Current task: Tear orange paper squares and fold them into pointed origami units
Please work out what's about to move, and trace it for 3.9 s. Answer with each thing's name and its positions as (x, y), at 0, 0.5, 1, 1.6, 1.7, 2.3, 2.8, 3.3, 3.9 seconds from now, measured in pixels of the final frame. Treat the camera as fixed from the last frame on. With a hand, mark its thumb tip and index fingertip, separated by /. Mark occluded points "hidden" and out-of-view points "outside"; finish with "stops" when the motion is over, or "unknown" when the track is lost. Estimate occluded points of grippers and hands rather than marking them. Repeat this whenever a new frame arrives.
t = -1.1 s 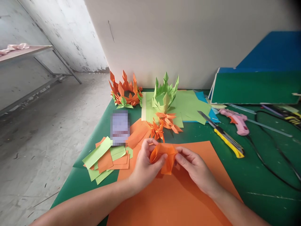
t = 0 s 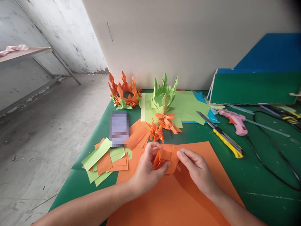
folded orange paper piece: (166, 159) (168, 161) (170, 161) (165, 157) (166, 157) (170, 167) (170, 171) (175, 171) (176, 161)
left hand: (168, 162)/(161, 152) (167, 164)/(163, 155) (168, 167)/(166, 159) (168, 156)/(160, 148) (170, 159)/(161, 147) (168, 158)/(162, 159) (169, 157)/(167, 163) (168, 159)/(173, 161) (163, 156)/(173, 153)
right hand: (177, 152)/(182, 166) (176, 153)/(177, 160) (179, 151)/(184, 161) (172, 158)/(178, 169) (174, 156)/(181, 168) (176, 155)/(180, 161) (175, 157)/(177, 164) (176, 153)/(176, 161) (183, 146)/(178, 146)

